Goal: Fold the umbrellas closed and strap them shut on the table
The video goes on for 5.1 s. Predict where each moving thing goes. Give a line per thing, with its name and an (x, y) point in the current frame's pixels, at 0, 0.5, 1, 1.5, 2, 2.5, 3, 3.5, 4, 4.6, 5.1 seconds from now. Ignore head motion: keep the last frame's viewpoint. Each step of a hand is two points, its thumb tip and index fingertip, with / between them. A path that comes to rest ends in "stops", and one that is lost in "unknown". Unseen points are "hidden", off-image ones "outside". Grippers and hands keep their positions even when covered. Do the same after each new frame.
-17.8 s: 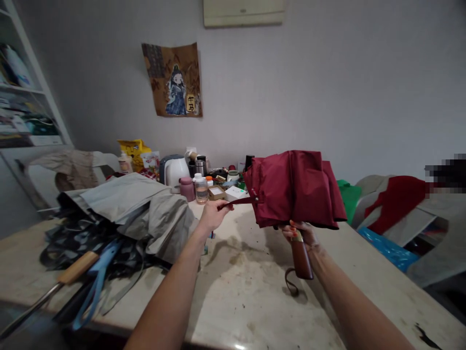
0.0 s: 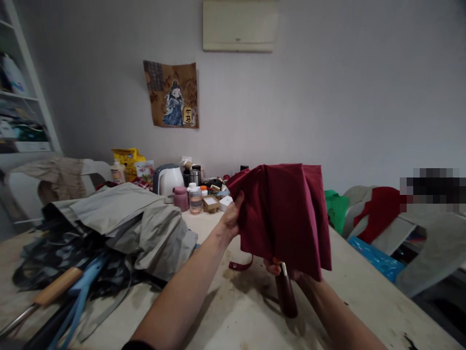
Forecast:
maroon folding umbrella: (280, 224) (275, 221) (277, 225) (252, 215) (252, 215) (248, 214) (286, 218) (293, 231) (296, 225) (295, 222) (303, 236)
left hand: (245, 188)/(253, 193) (229, 182)/(241, 184) (250, 201)/(261, 208) (227, 200)/(236, 201) (234, 205)/(243, 207) (258, 209)/(250, 202) (299, 243)/(273, 205) (301, 273)/(296, 238) (307, 276)/(291, 231) (299, 262)/(291, 256) (263, 232)/(278, 220)
right hand: (271, 258)/(273, 257) (266, 242)/(265, 255) (267, 262)/(271, 266) (254, 270)/(258, 263) (263, 263)/(246, 271) (279, 219)/(280, 212) (274, 205)/(332, 169) (307, 204)/(325, 176) (311, 196)/(339, 173) (309, 196)/(324, 180) (317, 205)/(313, 190)

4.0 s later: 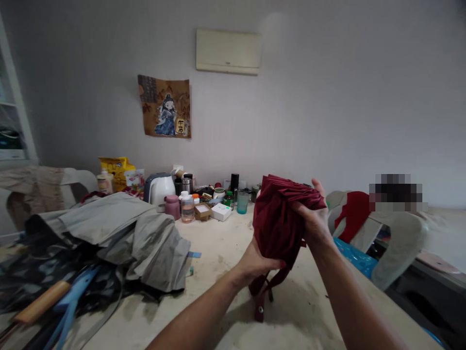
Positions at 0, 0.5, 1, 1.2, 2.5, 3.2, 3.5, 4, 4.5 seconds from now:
maroon folding umbrella: (280, 226) (279, 223) (286, 235) (270, 237) (261, 224) (267, 226) (268, 234) (268, 233) (260, 234)
left hand: (289, 269)/(276, 232) (284, 259)/(278, 255) (251, 232)/(265, 222) (261, 244)/(256, 206) (264, 243)/(255, 225) (273, 251)/(260, 226) (275, 260)/(270, 244) (274, 261)/(274, 242) (270, 257)/(271, 240)
right hand: (289, 199)/(312, 181) (288, 200)/(301, 186) (295, 207)/(293, 195) (273, 209)/(273, 196) (252, 206)/(281, 180) (256, 211)/(267, 203) (266, 215)/(270, 204) (260, 220)/(266, 209) (253, 225)/(258, 210)

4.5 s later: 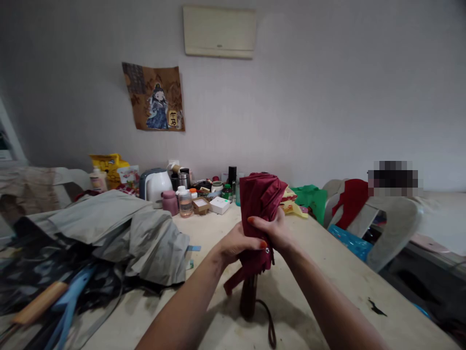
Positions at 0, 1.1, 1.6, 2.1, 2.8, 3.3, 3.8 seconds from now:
maroon folding umbrella: (258, 226) (245, 217) (244, 228) (247, 222) (260, 217) (261, 221) (256, 229)
left hand: (268, 248)/(269, 231) (256, 229)/(254, 220) (245, 229)/(262, 227) (257, 231)/(255, 223) (239, 207)/(245, 215) (243, 209)/(246, 222) (241, 216)/(246, 232)
right hand: (250, 217)/(255, 202) (284, 252)/(281, 249) (255, 235)/(258, 244) (242, 247)/(241, 232) (255, 234)/(259, 229) (261, 234)/(258, 231) (272, 237)/(244, 244)

